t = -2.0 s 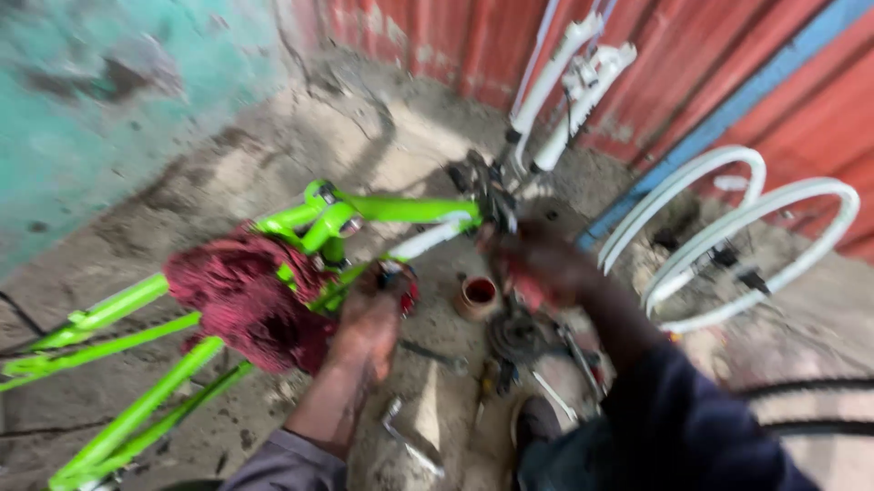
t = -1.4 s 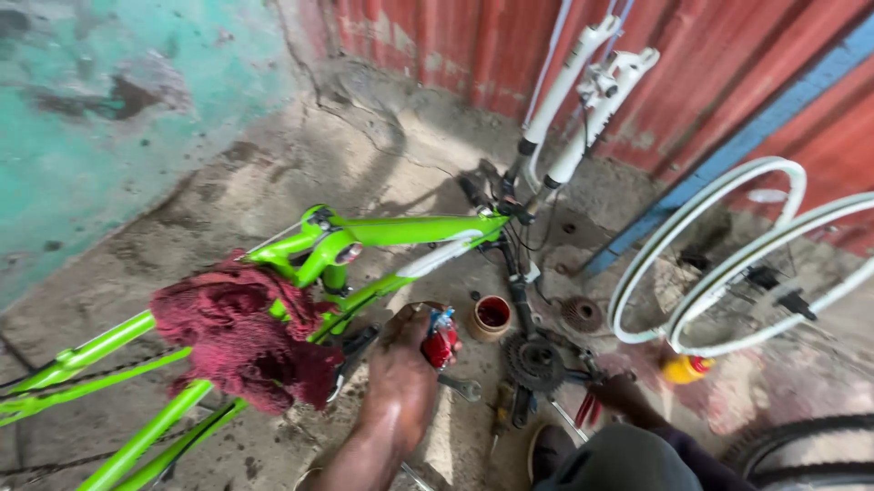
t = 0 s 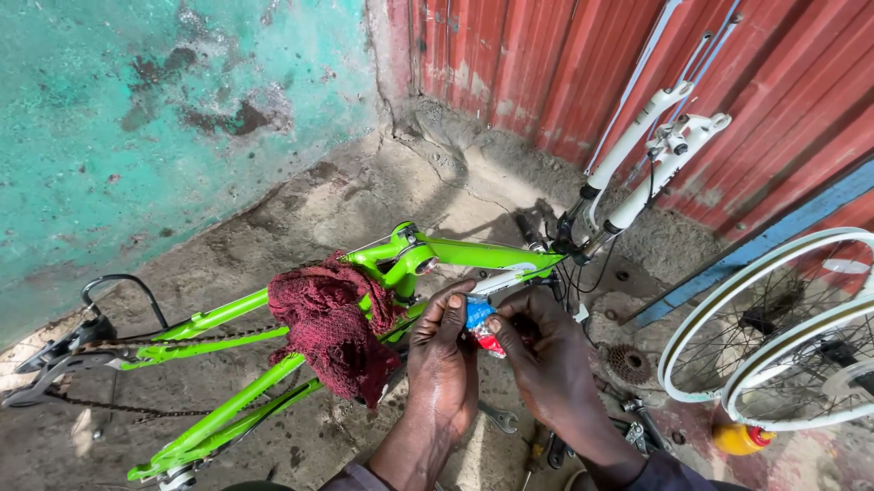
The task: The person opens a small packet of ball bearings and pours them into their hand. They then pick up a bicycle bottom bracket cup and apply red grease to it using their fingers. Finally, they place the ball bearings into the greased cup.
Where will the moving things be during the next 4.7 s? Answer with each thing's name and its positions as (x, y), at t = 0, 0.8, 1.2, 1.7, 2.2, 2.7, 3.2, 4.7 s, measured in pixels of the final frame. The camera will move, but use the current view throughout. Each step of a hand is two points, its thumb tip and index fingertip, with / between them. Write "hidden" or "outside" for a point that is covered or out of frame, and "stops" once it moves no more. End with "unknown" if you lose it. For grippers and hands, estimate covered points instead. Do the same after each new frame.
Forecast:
left hand: (459, 300)/(470, 287) (475, 315)/(477, 310) (488, 324)/(476, 305) (487, 327)/(490, 308) (479, 323)/(464, 323) (477, 325)/(472, 324) (477, 316)/(476, 320) (483, 315)/(488, 298)
right hand: (490, 323)/(500, 326) (475, 356)/(471, 343) (484, 367)/(474, 339) (491, 365)/(478, 338) (476, 355)/(470, 337) (485, 348)/(471, 330) (487, 335)/(483, 327) (464, 343)/(468, 329)

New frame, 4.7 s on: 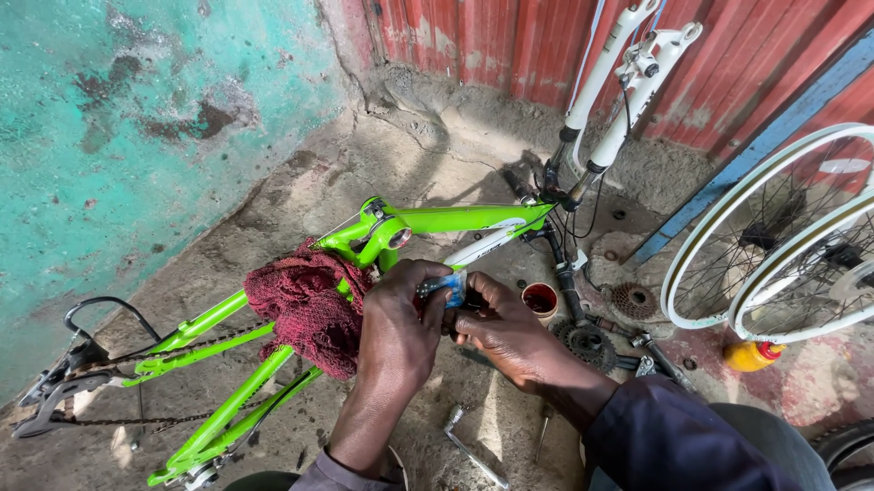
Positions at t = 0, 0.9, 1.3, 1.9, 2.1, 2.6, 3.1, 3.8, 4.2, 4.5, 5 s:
small red and blue plastic packet: (445, 289) (435, 290) (436, 294) (436, 296) (435, 288) (432, 286) (426, 287) (428, 290) (428, 288) (426, 293) (434, 296)
left hand: (447, 286)/(450, 269) (442, 291)/(429, 283) (439, 285)/(438, 284) (445, 287)/(448, 279) (446, 296)/(425, 270) (431, 292)/(425, 278) (444, 294)/(424, 272) (440, 295)/(439, 277) (446, 295)/(441, 284) (441, 290)/(441, 289) (435, 282)/(435, 291)
right hand: (438, 316)/(441, 301) (440, 306)/(440, 304) (447, 295)/(447, 294) (445, 302)/(446, 297) (453, 299)/(450, 290) (455, 293)/(463, 293) (454, 292)/(454, 291) (447, 304)/(450, 297) (453, 293)/(448, 292) (444, 304)/(445, 294) (443, 303)/(441, 295)

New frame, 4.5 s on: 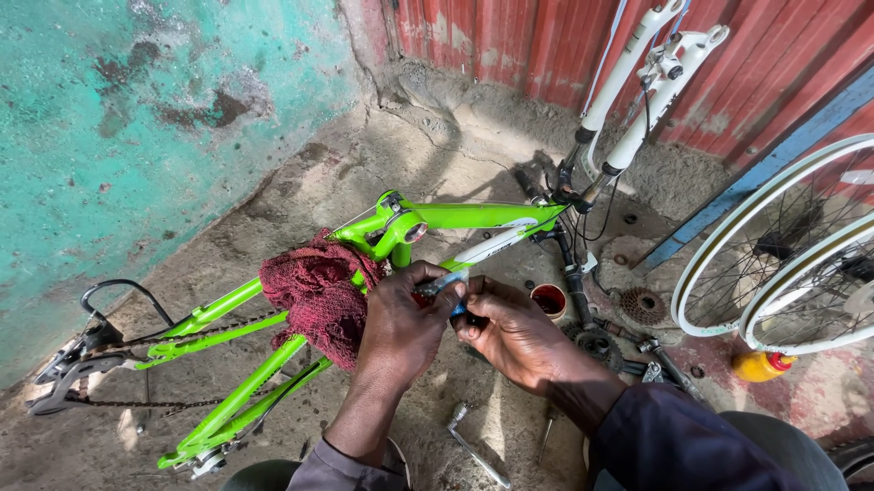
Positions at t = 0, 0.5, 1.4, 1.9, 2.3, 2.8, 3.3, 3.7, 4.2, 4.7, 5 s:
small red and blue plastic packet: (442, 288) (451, 291) (447, 289) (449, 292) (446, 289) (443, 288) (444, 284) (440, 283) (427, 279) (418, 276) (412, 276)
bunch of steel ball bearings: (474, 318) (475, 321) (472, 316) (473, 316) (473, 314) (474, 313) (476, 309) (476, 313) (487, 307) (497, 293) (500, 304)
left hand: (459, 285)/(458, 285) (453, 277)/(452, 286) (454, 286)/(452, 285) (461, 285)/(460, 291) (460, 283)/(458, 275) (460, 283)/(454, 277) (447, 271)/(449, 278) (429, 263)/(438, 269) (412, 254)/(430, 264) (395, 252)/(418, 244) (387, 249)/(415, 239)
right hand: (461, 299)/(461, 290) (459, 299)/(458, 290) (469, 290)/(468, 290) (479, 287)/(472, 290) (468, 291)/(462, 287) (480, 276)/(470, 283) (487, 272)/(467, 280) (483, 272)/(458, 285) (492, 274)/(458, 281) (577, 249)/(467, 256) (585, 252)/(464, 255)

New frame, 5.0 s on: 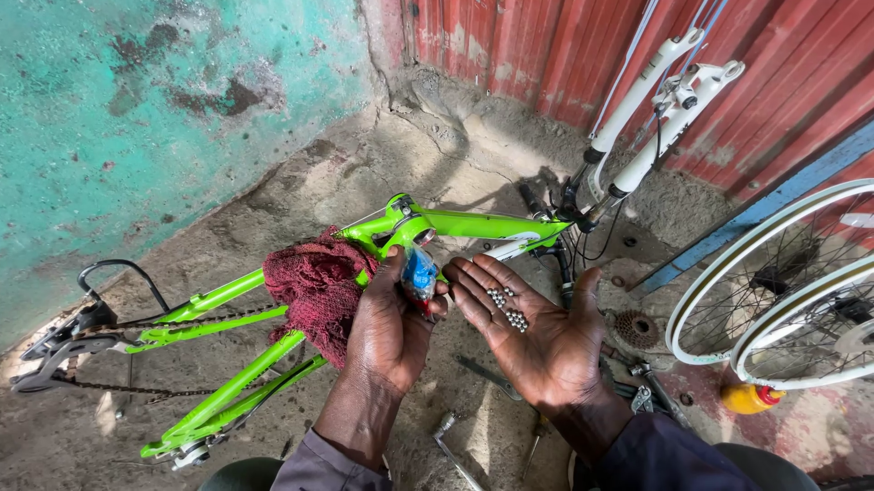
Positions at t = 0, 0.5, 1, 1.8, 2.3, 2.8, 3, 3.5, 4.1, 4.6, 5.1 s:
small red and blue plastic packet: (419, 277) (442, 307) (461, 337) (449, 302) (478, 270) (495, 266) (493, 265) (507, 301) (516, 320) (748, 308) hidden
bunch of steel ball bearings: (509, 311) (517, 305) (520, 305) hidden hidden hidden hidden (484, 324) hidden hidden hidden
left hand: (397, 248)/(425, 241) (437, 260)/(472, 291) (477, 288)/(516, 311) (418, 293)/(461, 291) (454, 280)/(475, 267) (466, 283)/(481, 272) (465, 283)/(478, 274) (482, 283)/(500, 272) (503, 294)/(526, 309) (599, 301)/(593, 326) (601, 371)/(585, 388)
right hand: (598, 266)/(476, 260) (611, 269)/(488, 248) (598, 264)/(489, 254) (512, 306)/(498, 307) (484, 313)/(473, 319) (472, 311)/(453, 322) (462, 322)/(443, 320) (520, 311)/(492, 276) (523, 306)/(528, 279) (764, 293)/(771, 299) (743, 424)/(742, 429)

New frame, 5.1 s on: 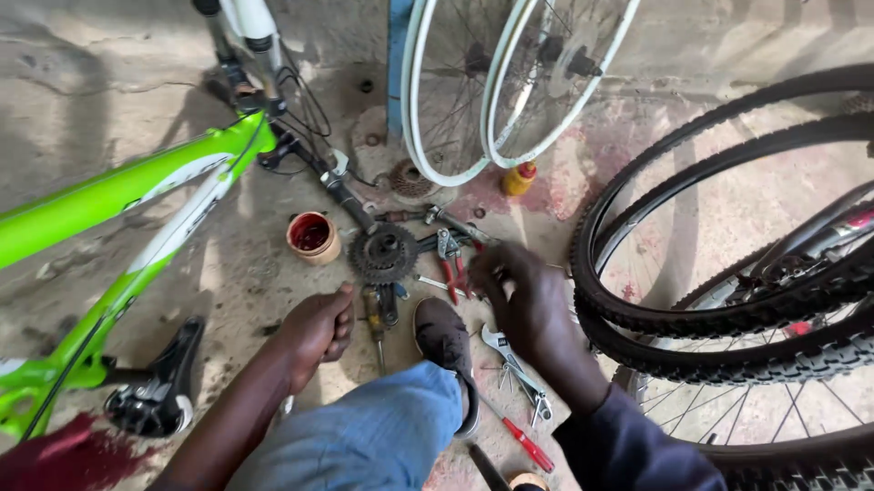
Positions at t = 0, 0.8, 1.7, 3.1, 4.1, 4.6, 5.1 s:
small red and blue plastic packet: hidden hidden outside outside (706, 470) (711, 472) (703, 469)
left hand: (354, 285)/(342, 320) (361, 261)/(355, 291) outside outside outside outside outside
right hand: (475, 269)/(474, 277) (376, 283)/(383, 285) outside outside (709, 474)/(720, 479) (712, 477)/(719, 469) (707, 466)/(711, 468)

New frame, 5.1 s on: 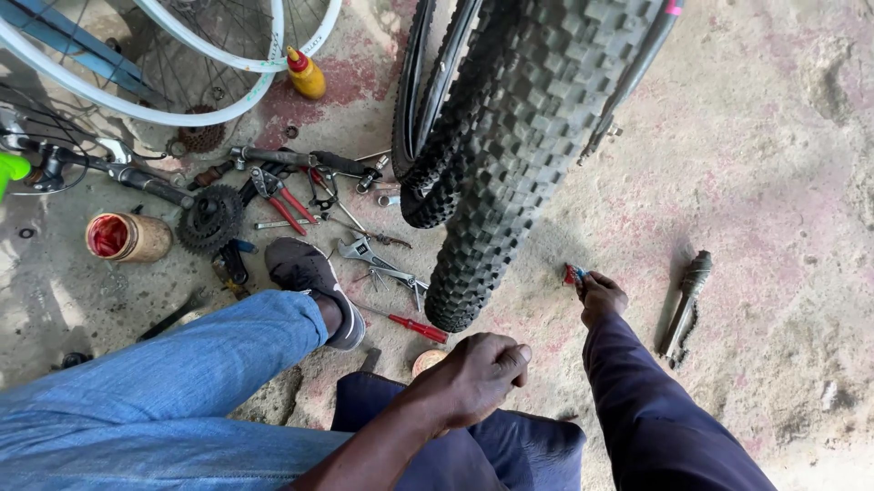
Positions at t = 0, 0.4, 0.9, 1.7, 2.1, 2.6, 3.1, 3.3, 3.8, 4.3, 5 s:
dark metal bottom bracket cup: hidden hidden hidden hidden hidden hidden (190, 334) (180, 332) (152, 329) (121, 325) (75, 319)
left hand: (524, 349)/(517, 384) (486, 371)/(466, 394) (164, 249)/(183, 260) outside outside (112, 315)/(126, 293) (185, 326)/(182, 328) (179, 328)/(188, 330) (160, 316)/(159, 308) (105, 319)/(122, 307) (52, 325)/(91, 310)
right hand: (583, 272)/(589, 272) (562, 295)/(570, 301) (306, 337)/(314, 308) outside outside (111, 326)/(100, 320) (116, 298)/(125, 300) (145, 249)/(148, 255) (138, 230)/(146, 222) (109, 247)/(110, 239) (98, 262)/(61, 240)

